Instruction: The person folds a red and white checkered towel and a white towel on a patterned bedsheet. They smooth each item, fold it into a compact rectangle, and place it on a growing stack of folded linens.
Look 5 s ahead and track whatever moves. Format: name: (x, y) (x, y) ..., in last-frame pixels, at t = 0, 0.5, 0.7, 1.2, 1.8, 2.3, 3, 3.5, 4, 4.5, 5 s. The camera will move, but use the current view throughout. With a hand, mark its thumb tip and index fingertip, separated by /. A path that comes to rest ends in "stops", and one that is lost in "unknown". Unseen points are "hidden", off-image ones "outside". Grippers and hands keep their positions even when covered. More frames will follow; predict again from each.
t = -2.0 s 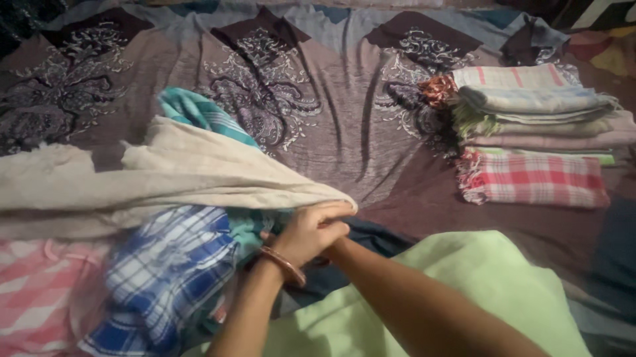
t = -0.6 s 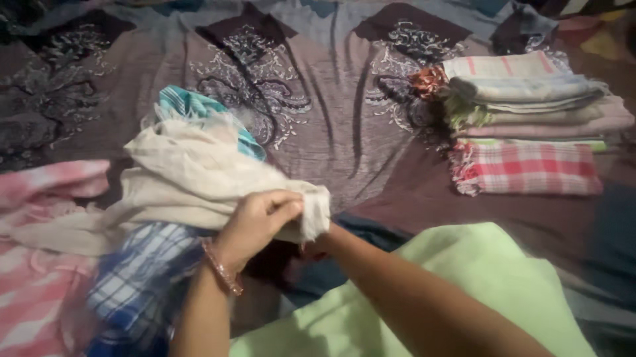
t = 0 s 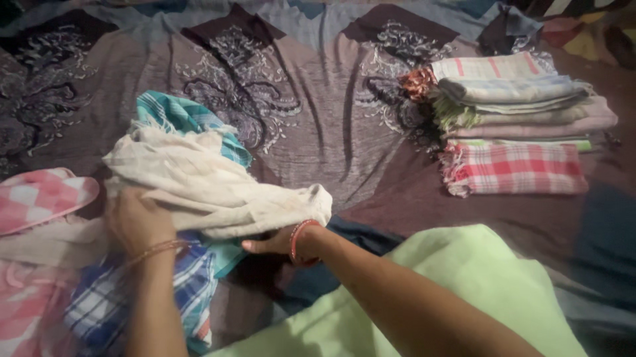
white fringed towel: (204, 193) (281, 183) (312, 172) (322, 177) (308, 188) (308, 194) (303, 193) (312, 187) (297, 202) (259, 193) (263, 216)
teal plaid cloth: (189, 119) (189, 119) (189, 119) (137, 192) (111, 219) (85, 228) stops
blue and white plaid cloth: (124, 297) (124, 297) (124, 297) (103, 291) hidden hidden outside stops
pink and white checkered garment: (40, 258) (40, 258) (40, 258) (56, 213) (41, 205) outside stops
left hand: (148, 195)/(144, 191) (312, 216)/(317, 210) (285, 230)/(285, 214) (207, 232)/(179, 213) (140, 274)/(141, 247) (178, 225)/(169, 219) (290, 258)/(287, 232) (285, 235)/(269, 204) (233, 206)/(235, 204) (128, 234)/(121, 239) (153, 208)/(156, 207)
right hand: (247, 244)/(250, 223) (336, 173)/(316, 175) (378, 162)/(362, 166) (394, 171)/(399, 181) (398, 175)/(404, 177) (369, 180)/(366, 164) (320, 217)/(312, 207) (301, 221)/(289, 213) (306, 195)/(298, 188) (387, 139)/(384, 125) (311, 178)/(290, 159)

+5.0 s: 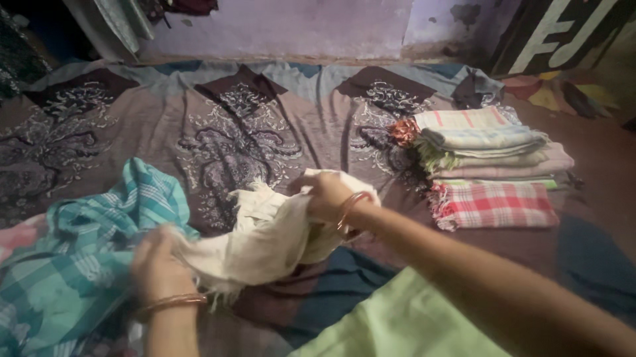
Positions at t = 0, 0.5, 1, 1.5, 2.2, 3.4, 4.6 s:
white fringed towel: (268, 238) (276, 239) (248, 221) (280, 224) (265, 220) (306, 224) (308, 215)
left hand: (168, 229)/(171, 229) (251, 237)/(252, 225) (167, 214)/(163, 205) (238, 208)/(241, 201) (225, 209)/(228, 203) (255, 223)/(255, 218) (282, 244)/(290, 238)
right hand: (313, 203)/(294, 187) (263, 220)/(261, 192) (321, 184)/(318, 178) (280, 205)/(282, 201) (313, 187)/(313, 176) (357, 221)/(358, 245) (288, 222)/(284, 239)

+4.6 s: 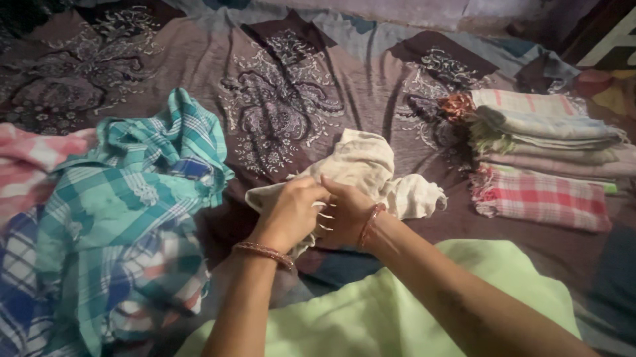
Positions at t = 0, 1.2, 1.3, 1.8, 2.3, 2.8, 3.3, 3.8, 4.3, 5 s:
white fringed towel: (348, 178) (330, 186) (326, 190) (330, 195) (332, 200) (326, 210) (324, 211) (335, 205) (339, 193) (329, 203)
left hand: (318, 203)/(327, 198) (265, 175)/(265, 167) (294, 180)/(295, 172) (325, 202)/(328, 198) (315, 195)/(316, 190) (318, 189)/(328, 179) (305, 190)/(312, 159) (297, 193)/(324, 157) (313, 203)/(322, 178) (314, 203)/(318, 188)
right hand: (324, 183)/(318, 199) (407, 126)/(382, 128) (385, 134)/(354, 135) (352, 171)/(325, 176) (373, 168)/(351, 169) (330, 193)/(329, 185) (319, 197)/(316, 196) (313, 195)/(308, 186) (312, 211)/(311, 197) (326, 199)/(331, 164)

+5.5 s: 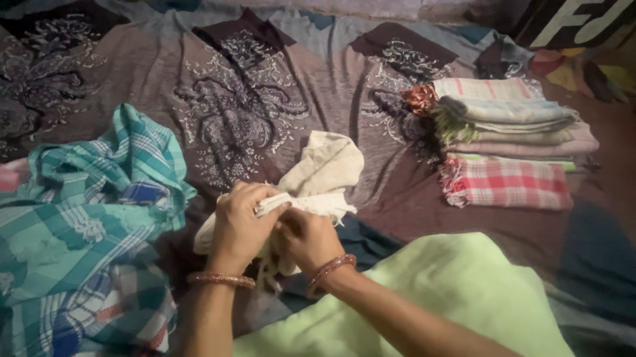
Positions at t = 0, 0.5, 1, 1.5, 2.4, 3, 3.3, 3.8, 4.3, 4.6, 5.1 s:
white fringed towel: (298, 198) (303, 190) (310, 186) (333, 190) (337, 157) (313, 133) (298, 201) (305, 252) (361, 269) (354, 241) (339, 224)
left hand: (285, 205)/(279, 196) (305, 223)/(301, 211) (310, 169)/(301, 157) (314, 66)/(321, 80) outside outside (121, 39)/(131, 34) (232, 79)/(248, 84) (336, 133)/(334, 131) (314, 68)/(306, 61) (269, 6)/(261, 0)
right hand: (282, 221)/(283, 216) (294, 223)/(288, 218) (318, 200)/(315, 191) (367, 157)/(360, 149) (363, 160)/(364, 140) (434, 121)/(433, 109) (408, 198)/(394, 190) (349, 217)/(326, 197) (331, 154)/(316, 153) (337, 160)/(335, 164) (337, 180)/(328, 174)

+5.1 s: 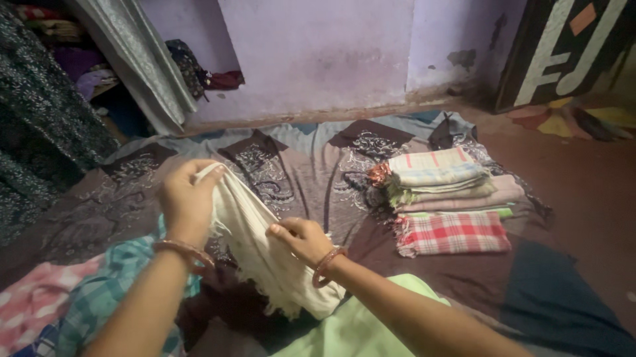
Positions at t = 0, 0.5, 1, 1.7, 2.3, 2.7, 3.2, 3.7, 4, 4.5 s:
white fringed towel: (266, 253) (259, 240) (278, 263) (253, 255) (258, 235) (266, 193) (248, 216) (295, 237) (278, 231) (270, 245)
left hand: (220, 170)/(219, 167) (181, 168)/(183, 165) (264, 234)/(273, 222) (190, 212)/(194, 204) (184, 205)/(194, 193) (185, 179)/(183, 170) (152, 152)/(158, 140) (304, 226)/(309, 211) (267, 143)/(273, 144) (245, 128)/(244, 126)
right hand: (270, 231)/(270, 229) (289, 232)/(293, 229) (262, 218)/(263, 216) (320, 232)/(321, 230) (332, 160)/(328, 165) (303, 83)/(303, 52) (323, 109)/(316, 109) (306, 111)/(296, 119) (270, 127)/(263, 140) (253, 153)/(251, 160)

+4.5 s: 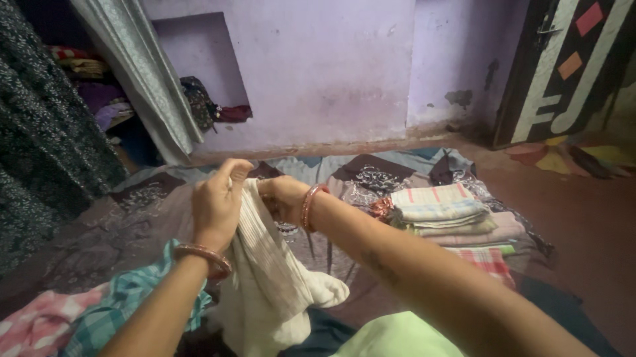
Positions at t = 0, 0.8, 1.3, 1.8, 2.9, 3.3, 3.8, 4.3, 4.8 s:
white fringed towel: (268, 278) (266, 294) (258, 297) (245, 293) (239, 205) (256, 204) (260, 203) (274, 202) (268, 203)
left hand: (249, 167)/(248, 164) (243, 185)/(236, 176) (228, 222)/(237, 212) (210, 222)/(216, 212) (130, 137)/(132, 132) (150, 142)/(159, 139) (177, 148)/(187, 147) (184, 163)/(192, 159) (187, 165)/(195, 161)
right hand: (255, 188)/(252, 194) (240, 224)/(238, 206) (252, 239)/(254, 223) (272, 340)/(257, 315) (285, 101)/(284, 91) (299, 98)/(295, 88) (302, 107)/(299, 109) (312, 117)/(305, 118) (308, 124)/(307, 127)

